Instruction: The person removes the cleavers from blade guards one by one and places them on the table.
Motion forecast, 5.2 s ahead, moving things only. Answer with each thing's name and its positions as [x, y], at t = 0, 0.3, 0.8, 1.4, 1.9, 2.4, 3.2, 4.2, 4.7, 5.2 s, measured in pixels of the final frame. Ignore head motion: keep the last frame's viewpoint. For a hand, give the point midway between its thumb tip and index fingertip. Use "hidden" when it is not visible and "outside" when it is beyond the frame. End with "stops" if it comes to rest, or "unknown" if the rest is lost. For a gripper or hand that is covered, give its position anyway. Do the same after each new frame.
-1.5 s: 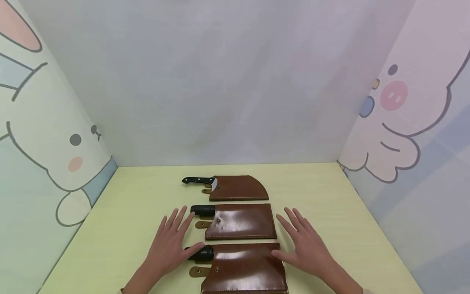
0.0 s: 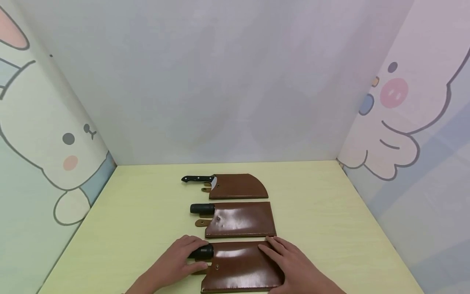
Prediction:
brown leather blade guard: [245, 266] [246, 266] [246, 268] [245, 267] [245, 264] [244, 262] [247, 263] [255, 263] stops
left hand: [207, 259] [208, 259] [207, 258] [206, 258] [205, 256] [204, 255] [201, 253] [192, 251] stops
right hand: [263, 272] [261, 272] [260, 274] [261, 273] [265, 267] [266, 266] [269, 266] [279, 267] stops

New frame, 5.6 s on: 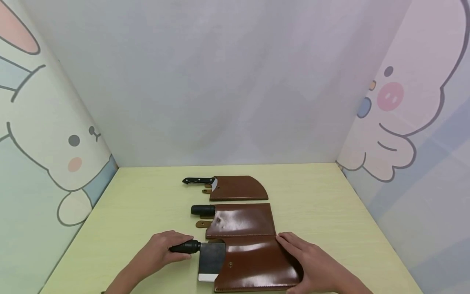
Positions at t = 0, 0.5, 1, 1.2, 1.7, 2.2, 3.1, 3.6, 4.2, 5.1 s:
black-handled cleaver: [209, 257] [207, 257] [206, 258] [205, 258] [203, 259] [201, 259] [197, 260] [193, 261] [189, 262] [183, 267]
brown leather blade guard: [258, 263] [261, 262] [264, 262] [264, 262] [267, 262] [268, 261] [270, 261] [271, 262] [276, 263] [291, 266]
left hand: [191, 251] [187, 251] [185, 252] [184, 251] [181, 252] [178, 252] [172, 253] [167, 255] [161, 256] [151, 262]
right hand: [281, 267] [283, 265] [285, 266] [286, 267] [289, 266] [289, 265] [292, 265] [293, 266] [298, 267] [315, 273]

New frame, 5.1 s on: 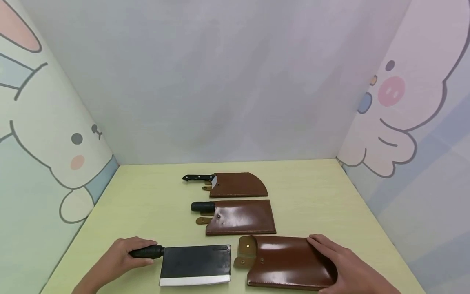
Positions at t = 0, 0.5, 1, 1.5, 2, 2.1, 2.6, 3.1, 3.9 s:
left hand: [152, 258] [148, 260] [149, 261] [152, 262] [152, 262] [152, 262] [157, 241] [167, 226] [191, 211]
right hand: [314, 269] [320, 270] [320, 270] [318, 271] [317, 269] [317, 268] [309, 249] [299, 235] [278, 218]

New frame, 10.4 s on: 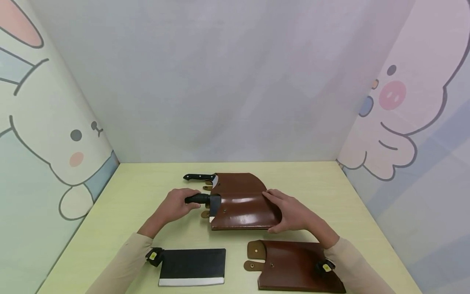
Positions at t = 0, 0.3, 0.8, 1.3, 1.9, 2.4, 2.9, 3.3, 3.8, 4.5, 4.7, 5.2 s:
black-handled cleaver: [214, 204] [214, 205] [214, 205] [213, 205] [211, 205] [209, 205] [207, 205] [205, 206] [203, 206] [200, 207] [199, 207] [194, 208]
brown leather blade guard: [247, 212] [247, 212] [249, 211] [250, 209] [253, 209] [255, 209] [257, 208] [259, 209] [262, 209] [267, 209] [269, 210] [275, 210]
left hand: [199, 203] [198, 203] [196, 202] [193, 201] [190, 201] [187, 201] [184, 200] [181, 201] [180, 202] [173, 202] [170, 203] [163, 204]
right hand: [266, 214] [267, 214] [270, 212] [271, 211] [274, 211] [275, 211] [277, 211] [280, 212] [282, 212] [288, 213] [290, 213] [296, 214]

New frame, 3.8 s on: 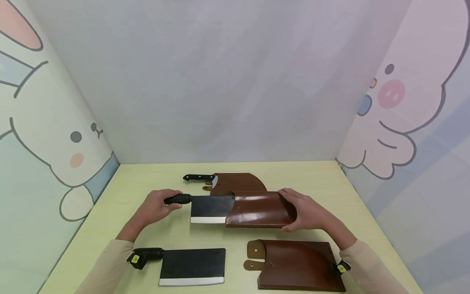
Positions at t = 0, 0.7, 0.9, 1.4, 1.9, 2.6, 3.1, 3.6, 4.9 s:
black-handled cleaver: [203, 207] [200, 207] [199, 207] [194, 208] [191, 213] [188, 219] stops
brown leather blade guard: [261, 209] [266, 209] [268, 209] [275, 209] [281, 213] [284, 217] stops
left hand: [179, 203] [173, 203] [170, 203] [163, 204] [159, 209] [157, 214] [158, 217] [159, 217] [179, 189]
right hand: [282, 212] [288, 212] [290, 212] [296, 213] [302, 216] [304, 219] [303, 220] [303, 221] [287, 198]

